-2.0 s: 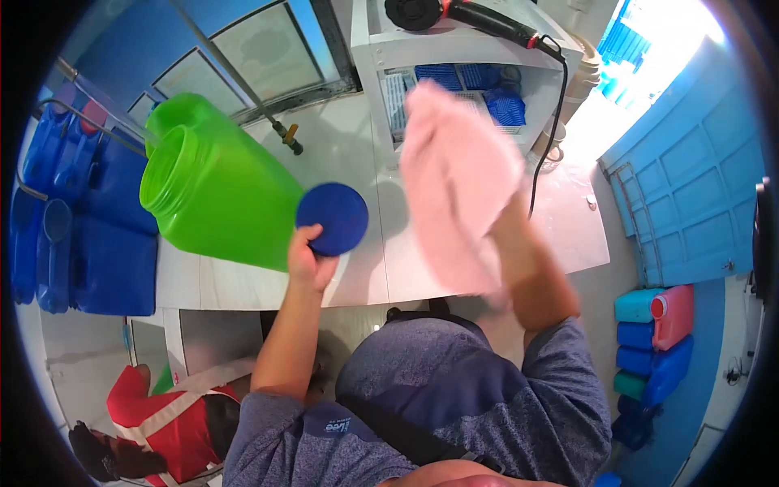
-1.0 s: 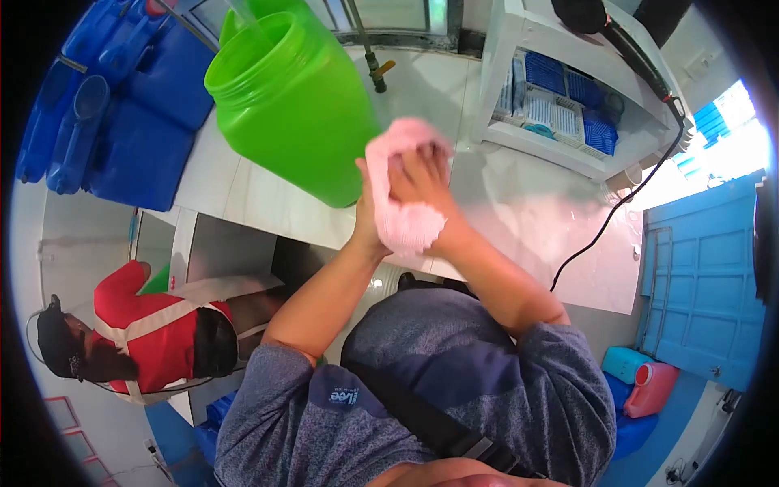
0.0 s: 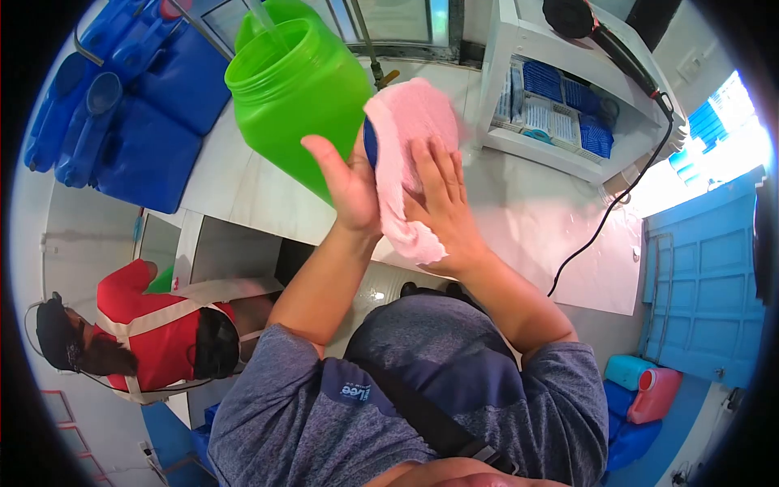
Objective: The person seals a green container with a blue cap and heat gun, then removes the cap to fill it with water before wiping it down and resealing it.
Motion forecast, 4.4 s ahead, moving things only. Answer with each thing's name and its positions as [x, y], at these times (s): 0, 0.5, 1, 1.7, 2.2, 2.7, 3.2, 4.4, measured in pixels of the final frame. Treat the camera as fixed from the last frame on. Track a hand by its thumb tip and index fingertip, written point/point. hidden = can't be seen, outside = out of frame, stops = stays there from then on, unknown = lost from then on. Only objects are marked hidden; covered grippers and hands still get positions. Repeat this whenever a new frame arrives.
blue round cap: [372, 141] [402, 147] [440, 155] [446, 155] [450, 154] [442, 144] [434, 133] [434, 135]
pink cloth: [408, 152] [432, 158] [468, 184] [435, 139] [481, 200] [467, 147] [445, 164] [456, 163]
left hand: [302, 146]/[393, 94] [329, 144]/[445, 111] [410, 218]/[434, 127] [331, 156]/[435, 125] [461, 202]/[442, 138] [463, 201]/[468, 163] [333, 141]/[434, 95] [375, 165]/[441, 97]
right hand: [394, 227]/[386, 176] [403, 213]/[397, 160] [468, 168]/[473, 127] [411, 230]/[405, 190] [481, 183]/[468, 155] [425, 208]/[409, 174] [438, 182]/[448, 117] [443, 195]/[489, 143]

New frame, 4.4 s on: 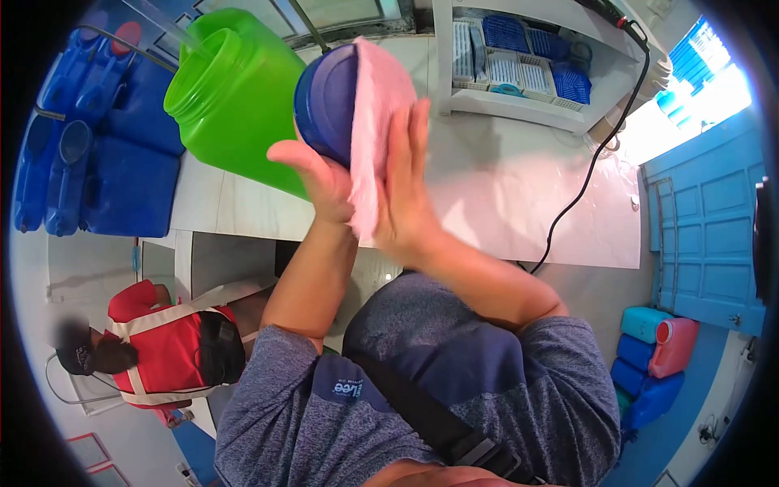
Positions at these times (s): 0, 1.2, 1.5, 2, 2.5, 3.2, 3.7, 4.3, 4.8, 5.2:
blue round cap: [335, 105] [369, 87] [348, 110] [400, 139] [358, 149] [355, 147] [415, 189] [368, 204] [321, 236] [295, 254]
pink cloth: [377, 128] [374, 162] [378, 168] [447, 164] [391, 158] [411, 166] [450, 144] [505, 120] hidden hidden
left hand: [265, 151]/[347, 65] [283, 133]/[360, 88] [280, 123]/[382, 83] [382, 130]/[362, 107] [334, 133]/[352, 86] [265, 169]/[328, 95] [408, 223]/[412, 126] [275, 191]/[402, 99] unknown
right hand: [372, 165]/[409, 99] [366, 196]/[356, 117] [374, 188]/[381, 107] [441, 141]/[443, 99] [371, 225]/[366, 191] [336, 195]/[389, 150] [411, 144]/[401, 84] [514, 74]/[502, 44] unknown

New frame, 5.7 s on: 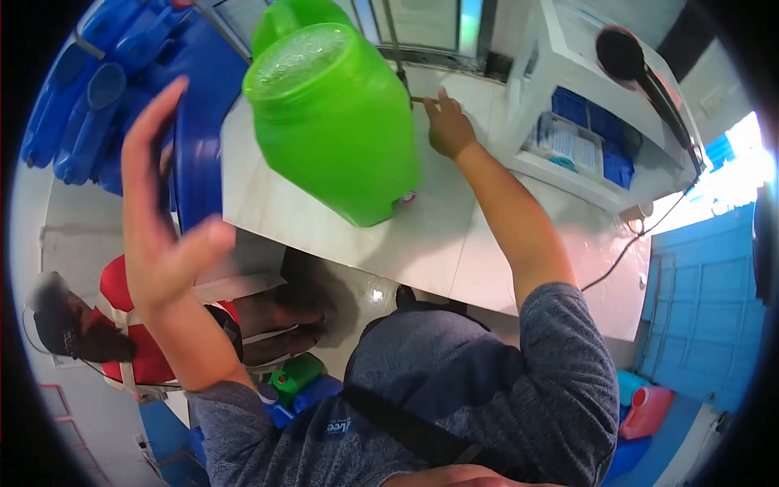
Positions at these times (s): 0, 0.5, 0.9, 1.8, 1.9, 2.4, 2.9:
blue round cap: [198, 158] [277, 59] [289, 45] [274, 59] [272, 61] [269, 64] [260, 69]
left hand: [233, 222]/[178, 91] [360, 53]/[332, 12] [365, 45]/[319, 12] [258, 41]/[233, 44] [256, 53]/[232, 66] [340, 98]/[293, 65] [547, 142]/[543, 133]
right hand: [437, 122]/[432, 102] [547, 123]/[544, 117] [532, 110]/[535, 109] [581, 94]/[582, 84] [575, 85]/[581, 74] [568, 74]/[572, 71] [563, 76]/[575, 65]

